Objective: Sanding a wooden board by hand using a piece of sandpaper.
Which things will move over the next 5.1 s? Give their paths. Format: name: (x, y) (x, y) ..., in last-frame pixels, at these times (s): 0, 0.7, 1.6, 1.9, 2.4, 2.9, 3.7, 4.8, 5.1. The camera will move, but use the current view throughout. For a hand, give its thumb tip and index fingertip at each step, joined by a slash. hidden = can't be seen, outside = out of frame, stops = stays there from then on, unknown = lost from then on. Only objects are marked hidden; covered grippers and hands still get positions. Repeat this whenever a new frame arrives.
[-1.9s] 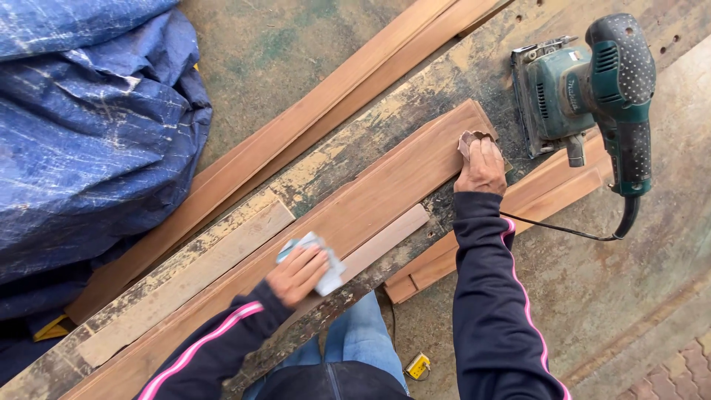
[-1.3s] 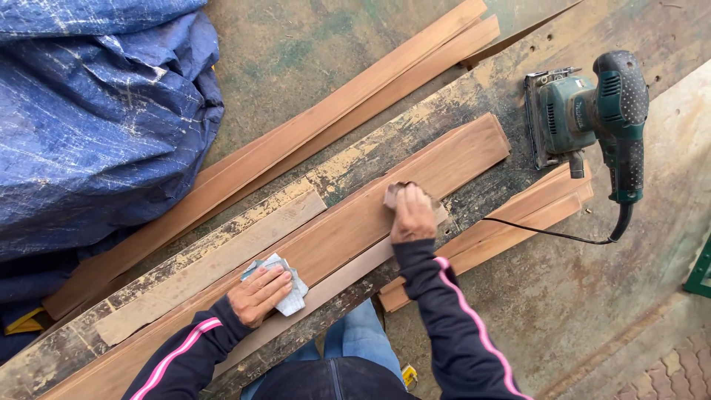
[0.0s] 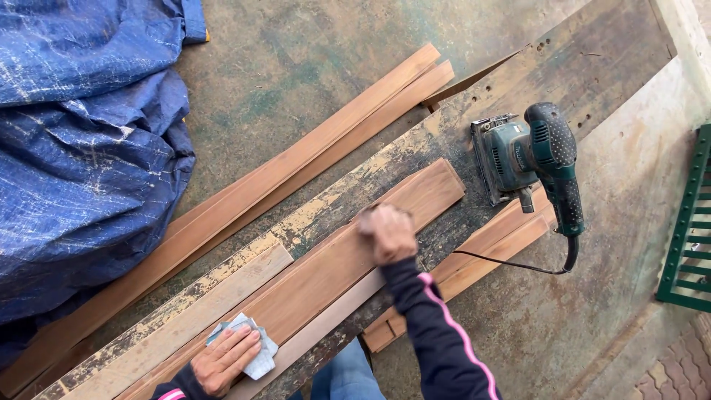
brown folded sandpaper: (375, 219) (383, 205) (234, 343) (272, 310) (232, 360) (226, 374) (365, 277) (377, 252) (265, 364)
light blue folded sanding sheet: (244, 343) (251, 348) outside outside outside outside (201, 392) outside outside
left hand: (241, 358)/(254, 340) (249, 363)/(262, 344) outside outside outside outside outside/(214, 385) outside/(198, 392) outside/(196, 392)
right hand: (380, 219)/(377, 207) (381, 216)/(376, 205) (245, 349)/(230, 335) (276, 321)/(269, 304) (236, 370)/(229, 352) (228, 379)/(224, 367) (367, 281)/(367, 271) (375, 261)/(376, 246) (268, 373)/(258, 361)

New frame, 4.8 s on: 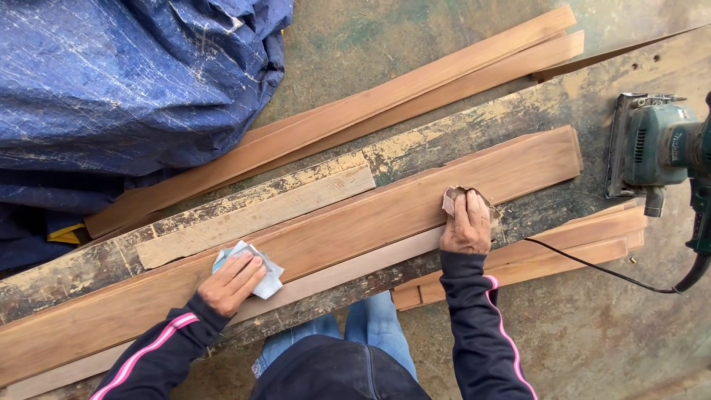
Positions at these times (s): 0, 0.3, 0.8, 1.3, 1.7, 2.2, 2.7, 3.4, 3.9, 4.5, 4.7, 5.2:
brown folded sandpaper: (460, 200) (325, 263) (317, 259) (534, 183) (531, 181) (531, 178) (575, 164) (578, 161) (582, 158) (580, 160) (574, 154) (536, 136)
light blue folded sanding sheet: (249, 268) (244, 268) (246, 270) (342, 244) (405, 217) (475, 187) (490, 189) (454, 206) (522, 176) (506, 155) (399, 200) (378, 205)
left hand: (250, 277)/(261, 265) (247, 277)/(259, 265) (242, 277)/(259, 265) (346, 257)/(355, 242) (407, 231)/(419, 219) (476, 200)/(486, 187) (488, 204)/(500, 191) (453, 219)/(466, 209) (522, 190)/(534, 178) (511, 169)/(518, 157) (394, 212)/(408, 199) (374, 213)/(386, 204)
right hand: (454, 208)/(461, 193) (325, 272)/(320, 258) (319, 272)/(312, 254) (520, 186)/(532, 179) (524, 187)/(534, 176) (531, 185)/(539, 174) (567, 173)/(578, 161) (570, 170)/(581, 158) (574, 167)/(585, 157) (572, 170)/(583, 158) (563, 166)/(572, 151) (523, 146)/(530, 130)

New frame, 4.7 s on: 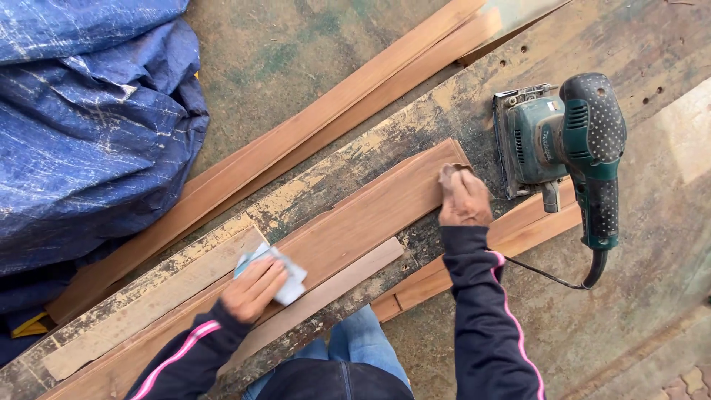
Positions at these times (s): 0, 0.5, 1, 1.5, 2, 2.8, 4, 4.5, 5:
brown folded sandpaper: (454, 176) (402, 171) (430, 164) (434, 160) (442, 155) (293, 263) (182, 330) (98, 374) (150, 350)
light blue folded sanding sheet: (272, 271) (252, 282) (245, 280) (246, 286) (248, 283) (246, 288) outside outside outside
left hand: (271, 285)/(280, 269) (250, 291)/(260, 279) (238, 287)/(252, 276) (242, 292)/(254, 280) (244, 292)/(256, 280) (245, 298)/(256, 285) outside outside outside
right hand: (447, 189)/(451, 173) (393, 183)/(394, 167) (419, 172)/(426, 160) (414, 170)/(413, 162) (427, 166)/(426, 158) (297, 274)/(287, 261) (192, 336)/(177, 320) (99, 390)/(81, 375) (159, 360)/(146, 342)

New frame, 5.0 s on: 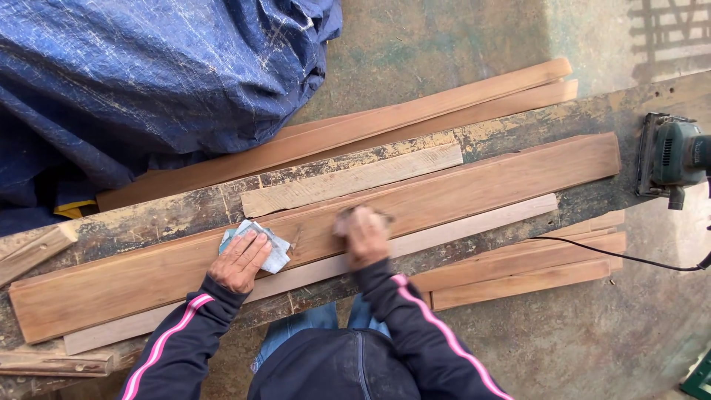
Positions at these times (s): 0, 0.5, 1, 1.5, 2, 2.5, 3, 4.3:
brown folded sandpaper: (354, 221) (376, 215) (395, 210) (382, 225) (389, 209) (459, 197) (358, 213) (351, 230)
light blue folded sanding sheet: (256, 244) (254, 245) (254, 243) (253, 243) (252, 246) (181, 260) (171, 259) (166, 252)
left hand: (253, 254)/(266, 242) (252, 253)/(266, 242) (251, 252)/(266, 241) (250, 251)/(263, 241) (249, 257)/(262, 244) (182, 268)/(192, 255) (174, 268)/(182, 254) (162, 264)/(173, 249)
right hand: (356, 233)/(356, 212) (377, 227)/(376, 208) (396, 221)/(397, 203) (382, 237)/(381, 218) (390, 221)/(389, 201) (452, 202)/(456, 192) (364, 225)/(355, 204) (342, 230)/(352, 223)

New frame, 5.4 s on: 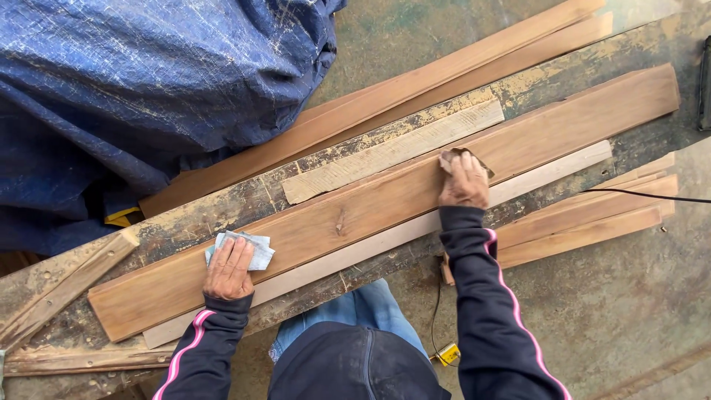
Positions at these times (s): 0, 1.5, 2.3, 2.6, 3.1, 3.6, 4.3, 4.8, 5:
brown folded sandpaper: (460, 161) (460, 181) (514, 156) (508, 152) stops
light blue folded sanding sheet: (241, 250) (239, 247) (364, 214) (375, 202) (413, 174) (442, 164) (369, 227) (407, 210) (356, 236)
left hand: (237, 260)/(249, 242) (239, 254)/(248, 239) (368, 222)/(372, 209) (381, 210)/(384, 197) (421, 184)/(423, 171) (446, 174)/(445, 161) (376, 235)/(377, 220) (417, 223)/(418, 206) (360, 242)/(364, 228)
right hand: (443, 169)/(445, 157) (454, 186)/(461, 175) (504, 162)/(513, 153) (500, 160)/(506, 148) stops

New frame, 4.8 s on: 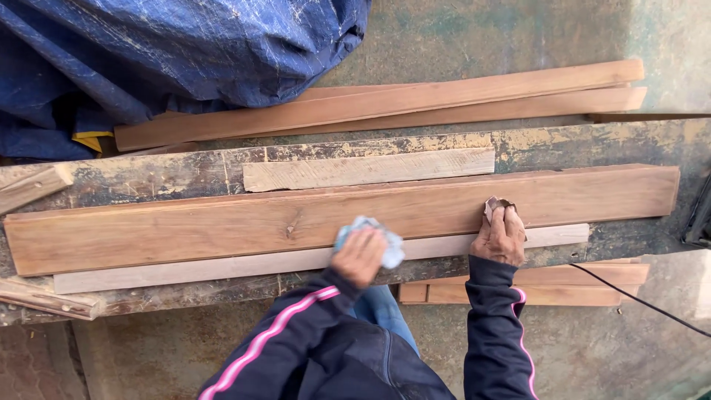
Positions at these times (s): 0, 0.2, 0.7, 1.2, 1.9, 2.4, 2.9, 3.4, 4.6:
brown folded sandpaper: (499, 209) (497, 209) (500, 214) (496, 217) (366, 208) (546, 198) (552, 194) (550, 191) (452, 215)
light blue folded sanding sheet: (370, 240) (307, 252) (297, 255) (334, 234) (285, 233) (330, 226) (311, 223) (339, 211) (304, 237)
left hand: (376, 256)/(382, 239) (310, 259)/(317, 245) (305, 265)/(312, 253) (338, 247)/(345, 232) (285, 243)/(296, 228) (337, 235)/(341, 220) (332, 229)/(332, 216) (351, 216)/(349, 202) (313, 242)/(309, 225)
right hand: (487, 214)/(500, 205) (486, 217)/(499, 205) (488, 219)/(501, 209) (484, 219)/(497, 211) (366, 217)/(370, 194) (534, 207)/(542, 194) (540, 204)/(547, 189) (538, 199)/(548, 186) (454, 232)/(444, 214)

